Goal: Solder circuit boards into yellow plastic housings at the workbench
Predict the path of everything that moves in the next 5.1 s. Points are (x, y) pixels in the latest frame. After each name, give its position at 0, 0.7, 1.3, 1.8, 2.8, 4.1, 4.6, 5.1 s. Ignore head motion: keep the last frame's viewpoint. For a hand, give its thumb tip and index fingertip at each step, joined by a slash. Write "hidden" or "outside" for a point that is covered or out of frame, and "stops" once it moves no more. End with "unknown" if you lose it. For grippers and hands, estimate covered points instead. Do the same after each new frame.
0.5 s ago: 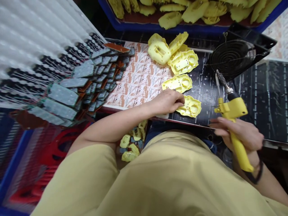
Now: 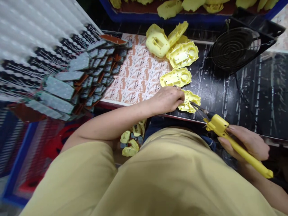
yellow soldering gun: (230, 124) (225, 133) (226, 132) (240, 127) (225, 131) (224, 132) (226, 130) (228, 127)

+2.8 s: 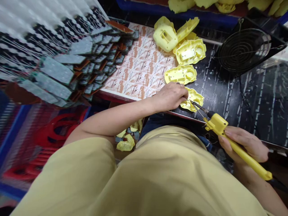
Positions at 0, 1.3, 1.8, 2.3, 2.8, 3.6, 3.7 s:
yellow soldering gun: (225, 133) (223, 133) (226, 131) (229, 128) (223, 129) (234, 129) (231, 129)

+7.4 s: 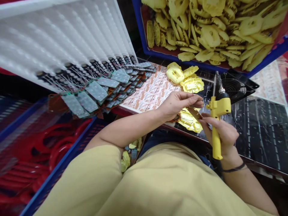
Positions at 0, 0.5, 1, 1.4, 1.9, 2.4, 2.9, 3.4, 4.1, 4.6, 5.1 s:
yellow soldering gun: (218, 116) (206, 99) (224, 107) (218, 104) (235, 134) (225, 131) (224, 131) (229, 130) (224, 135) (232, 140) (222, 135)
yellow plastic housing: (190, 102) (190, 102) (198, 107) (196, 107) (197, 110) stops
brown and green circuit board: (195, 113) (164, 110) (170, 111) hidden hidden hidden hidden hidden hidden hidden hidden
left hand: (208, 96)/(203, 101) (183, 104)/(185, 103) (193, 110)/(194, 111) (195, 108)/(196, 110) (190, 107)/(192, 108) (191, 107)/(192, 109) (190, 107)/(191, 109) (190, 107)/(191, 109) (190, 109)/(190, 111) stops
right hand: (200, 121)/(199, 123) (190, 112)/(195, 102) (204, 116)/(209, 109) (202, 110)/(205, 107) (229, 136)/(246, 123) (217, 133)/(226, 122) (216, 135)/(222, 122) (220, 133)/(232, 122) (215, 138)/(220, 137) (223, 142)/(223, 138) (216, 140)/(218, 138)

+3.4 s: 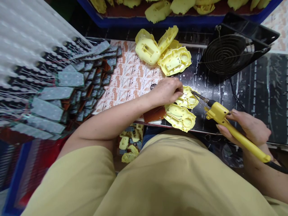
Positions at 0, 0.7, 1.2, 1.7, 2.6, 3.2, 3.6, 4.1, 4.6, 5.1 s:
yellow soldering gun: (226, 121) (220, 126) (231, 128) (218, 125) (229, 118) (231, 117) (234, 115) (233, 119) (205, 109) (214, 114)
yellow plastic housing: (180, 117) (180, 117) (180, 117) (180, 117) (180, 117) (180, 117) (110, 181) hidden hidden hidden
yellow plastic housing: (185, 97) (186, 97) (186, 96) (186, 97) (186, 96) (184, 92) (130, 139) hidden hidden hidden
yellow plastic housing: (176, 61) (176, 61) (176, 61) (176, 61) (176, 61) (176, 61) (176, 61) (180, 58) (183, 110) (187, 119)
yellow plastic housing: (168, 38) (168, 38) (168, 38) (168, 38) (168, 38) (168, 38) (168, 38) (166, 37) (185, 78) (189, 82)
yellow plastic housing: (171, 49) (171, 49) (171, 49) (171, 49) (171, 49) (171, 49) (171, 49) (177, 70) (184, 93) (182, 96)
brown and green circuit board: (154, 113) (154, 113) (154, 113) (154, 113) (154, 113) (157, 116) (92, 158) hidden hidden hidden
brown and green circuit board: hidden hidden hidden hidden hidden (162, 104) (101, 150) hidden hidden hidden
left hand: (178, 93)/(181, 94) (178, 97)/(179, 98) (178, 96)/(179, 98) (178, 96)/(179, 98) (179, 96)/(179, 98) (165, 126)/(170, 107) (102, 159)/(119, 142) (179, 64)/(180, 51) (179, 101)/(183, 93) (172, 90)/(179, 86)
right hand: (216, 123)/(230, 113) (210, 129)/(216, 131) (220, 130)/(220, 127) (211, 130)/(214, 130) (219, 117)/(229, 110) (222, 115)/(234, 107) (224, 116)/(235, 108) (213, 121)/(212, 116) (194, 117)/(191, 116) (200, 121)/(202, 113)

